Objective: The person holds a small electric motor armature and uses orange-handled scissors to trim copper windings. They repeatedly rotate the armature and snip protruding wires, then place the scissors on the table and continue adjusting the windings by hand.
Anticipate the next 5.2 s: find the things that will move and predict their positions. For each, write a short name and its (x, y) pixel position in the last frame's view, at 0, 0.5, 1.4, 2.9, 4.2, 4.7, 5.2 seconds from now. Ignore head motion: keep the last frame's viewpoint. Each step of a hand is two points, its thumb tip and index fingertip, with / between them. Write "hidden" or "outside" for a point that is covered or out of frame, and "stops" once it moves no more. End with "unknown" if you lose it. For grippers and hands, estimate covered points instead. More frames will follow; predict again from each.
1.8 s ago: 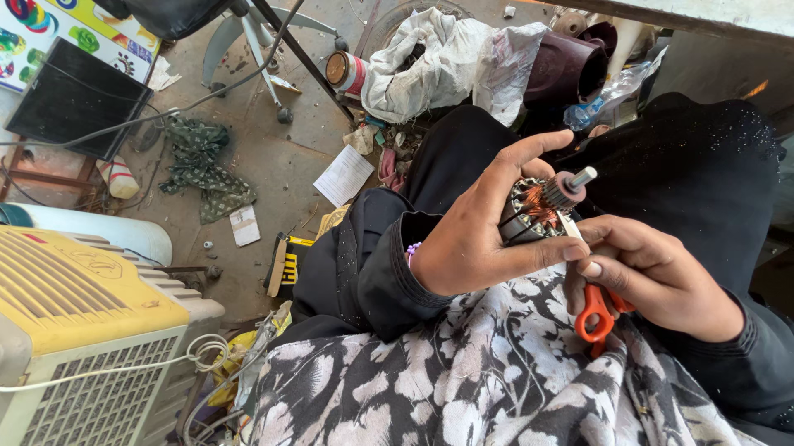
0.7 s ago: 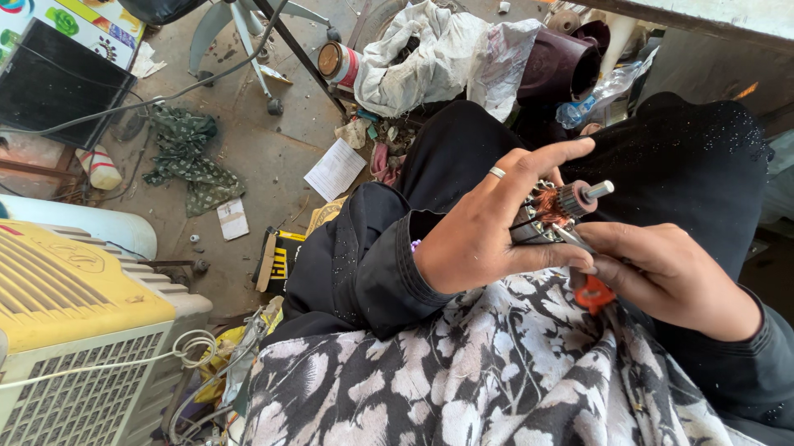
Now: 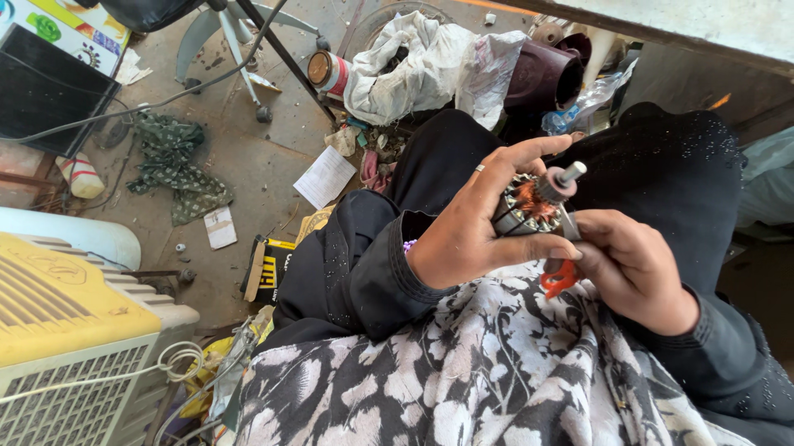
copper-wound motor armature: (530, 206) (522, 196) (540, 195) (600, 189) (569, 211) (534, 185) (541, 211)
orange-handled scissors: (566, 254) (595, 228) outside outside hidden hidden hidden
left hand: (563, 259)/(551, 152) (517, 195)/(554, 142) (534, 205)/(552, 140) (595, 162)/(630, 166) (576, 158)/(631, 218) (523, 141)/(586, 163) (543, 166)/(607, 205)
right hand: (578, 246)/(566, 224) (612, 216)/(607, 193) (595, 180)/(590, 140) (623, 270)/(625, 262) (769, 180)/(749, 177) (682, 191)/(676, 190) (695, 146)/(679, 150)

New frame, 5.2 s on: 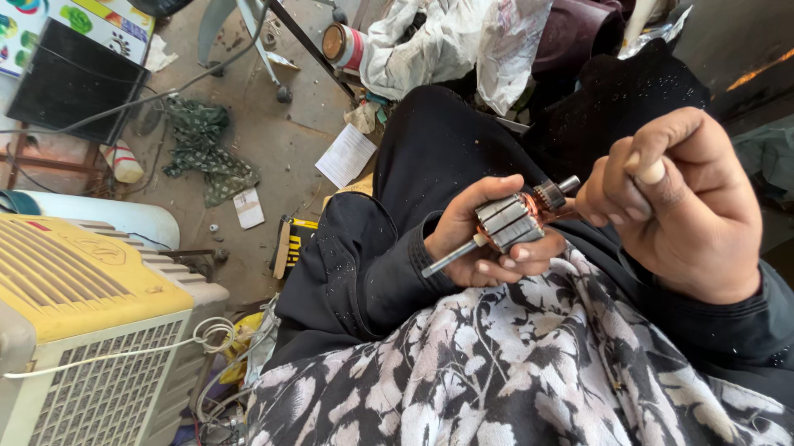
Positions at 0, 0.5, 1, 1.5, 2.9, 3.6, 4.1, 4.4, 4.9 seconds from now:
copper-wound motor armature: (511, 221) (505, 183) (496, 182) (498, 190) (515, 249) (538, 267) (542, 203) (535, 197) (539, 210)
left hand: (513, 173)/(580, 214) (485, 142)/(545, 151) (485, 138)/(529, 173) (490, 142)/(544, 187) (554, 269)/(536, 200) (561, 301)/(576, 263) (565, 237)/(571, 183) (538, 227)/(543, 152) (542, 263)/(521, 147)
right hand: (659, 161)/(643, 164) (589, 230)/(581, 222) (641, 150)/(628, 165) (634, 176)/(627, 162) (637, 212)/(626, 210) (673, 270)/(666, 256) (679, 178)/(713, 144) (547, 246)/(563, 179) (544, 235)/(583, 186)

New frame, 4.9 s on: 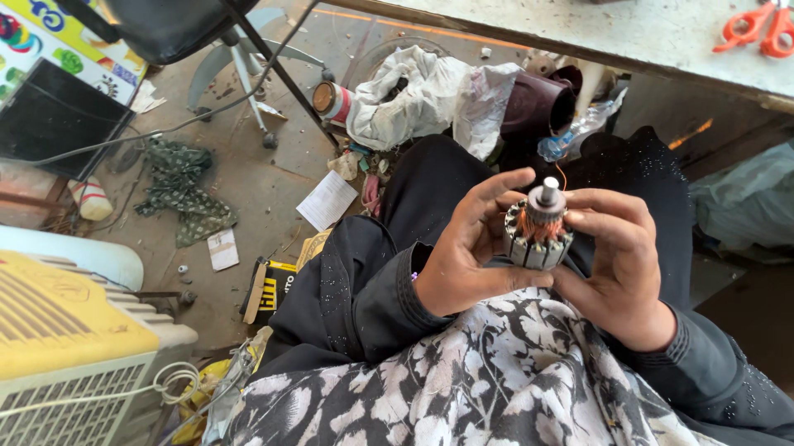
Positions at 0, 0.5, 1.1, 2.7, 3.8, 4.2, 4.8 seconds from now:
copper-wound motor armature: (537, 235) (502, 208) (491, 220) (469, 222) (486, 246) (499, 259) (469, 261)
orange-handled scissors: (765, 20) (765, 20) outside hidden (587, 251) (609, 254) (553, 246)
left hand: (541, 284)/(523, 179) (510, 246)/(493, 173) (511, 246)/(504, 190) (471, 238)/(486, 190) (461, 227)/(504, 222) (493, 240)/(525, 236) (444, 214)/(501, 247)
right hand: (539, 261)/(577, 214) (526, 243)/(542, 186) (742, 82)/(767, 65) unknown

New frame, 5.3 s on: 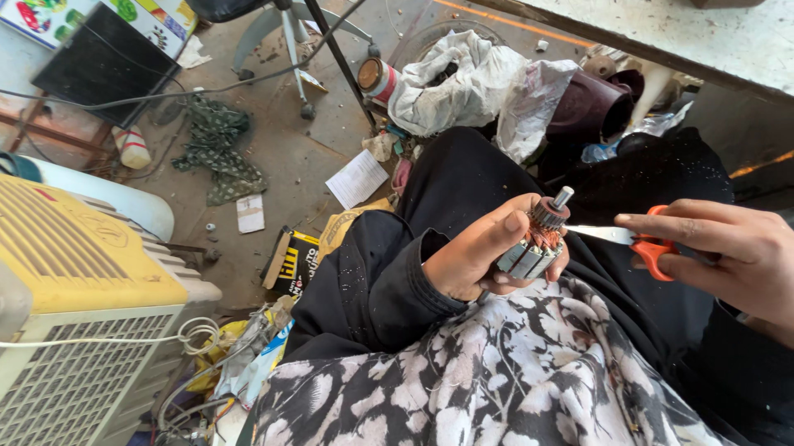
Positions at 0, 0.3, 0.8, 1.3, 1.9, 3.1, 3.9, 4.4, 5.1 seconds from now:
copper-wound motor armature: (531, 248) (533, 250) (532, 255) (535, 245) (535, 219) (533, 219) (524, 211) (518, 247) (516, 259)
orange-handled scissors: (636, 239) (634, 244) (606, 242) (624, 235) (639, 247) (630, 233) (775, 150) hidden hidden
left hand: (512, 208)/(560, 220) (517, 215)/(563, 221) (510, 214)/(562, 230) (516, 238)/(560, 221) (559, 254)/(538, 187) (555, 247)/(541, 181) (536, 233)/(535, 176) (496, 249)/(546, 223) (480, 233)/(550, 249)
right hand: (659, 264)/(627, 214) (654, 269)/(620, 220) (623, 267)/(594, 227) (638, 251)/(614, 216) (658, 273)/(625, 222) (648, 262)/(620, 209) (718, 182)/(731, 144) (698, 147)/(710, 118) (686, 139)/(692, 121)

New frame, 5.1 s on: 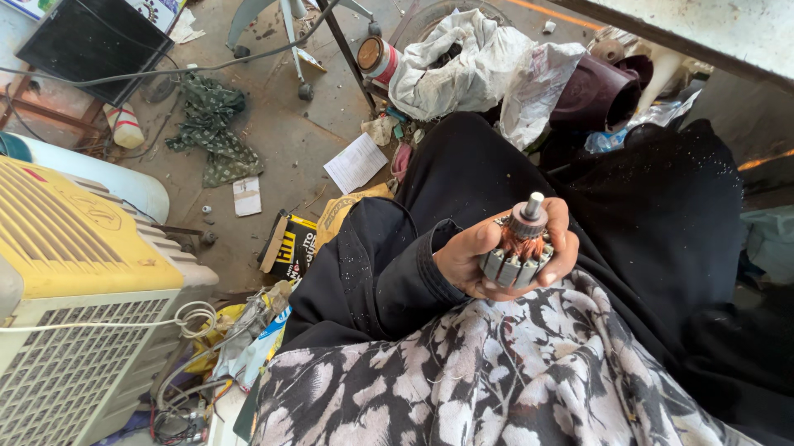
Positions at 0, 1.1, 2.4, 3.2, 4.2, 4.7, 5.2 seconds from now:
copper-wound motor armature: (517, 253) (539, 234) (551, 229) (558, 230) (538, 195) (556, 217) (539, 200)
left hand: (482, 226)/(552, 243) (552, 277)/(551, 212) (529, 176)/(579, 217) (546, 190)/(580, 210) (543, 217)/(534, 149) (570, 260)/(561, 160) (571, 239)/(552, 171)
right hand: (696, 130)/(703, 111) (574, 245)/(584, 229) (659, 248)/(649, 236) (689, 220)/(684, 207) (573, 223)/(584, 180) (544, 260)/(531, 241) (592, 224)/(593, 204)

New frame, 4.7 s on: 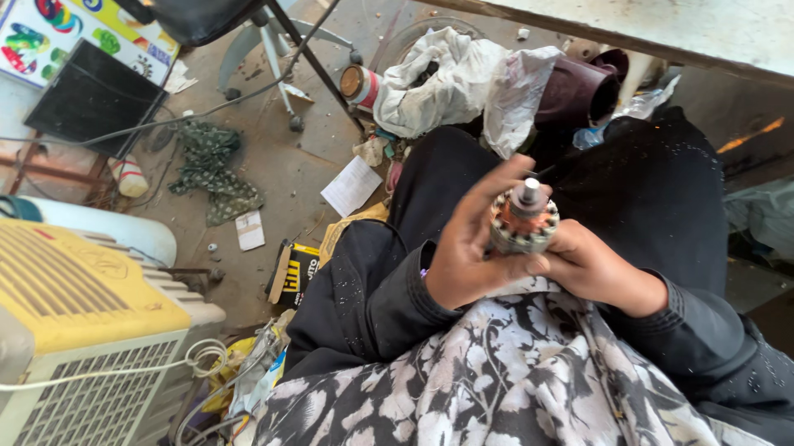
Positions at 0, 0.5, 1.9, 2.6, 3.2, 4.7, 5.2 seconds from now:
copper-wound motor armature: (524, 223) (503, 209) (528, 223) (522, 205) (532, 216) (534, 241) (503, 214)
orange-handled scissors: hidden hidden hidden hidden hidden (616, 183) (635, 170)
left hand: (536, 265)/(517, 169) (537, 244)/(512, 180) (533, 245)/(547, 183) (510, 218)/(519, 168) (545, 258)/(529, 185) (524, 235)/(534, 230) (509, 256)/(500, 171)
right hand: (521, 265)/(507, 247) (560, 227)/(558, 207) (562, 243)/(563, 226) (779, 53)/outside (652, 156)/(650, 151) (620, 219)/(614, 177) (644, 214)/(632, 173)

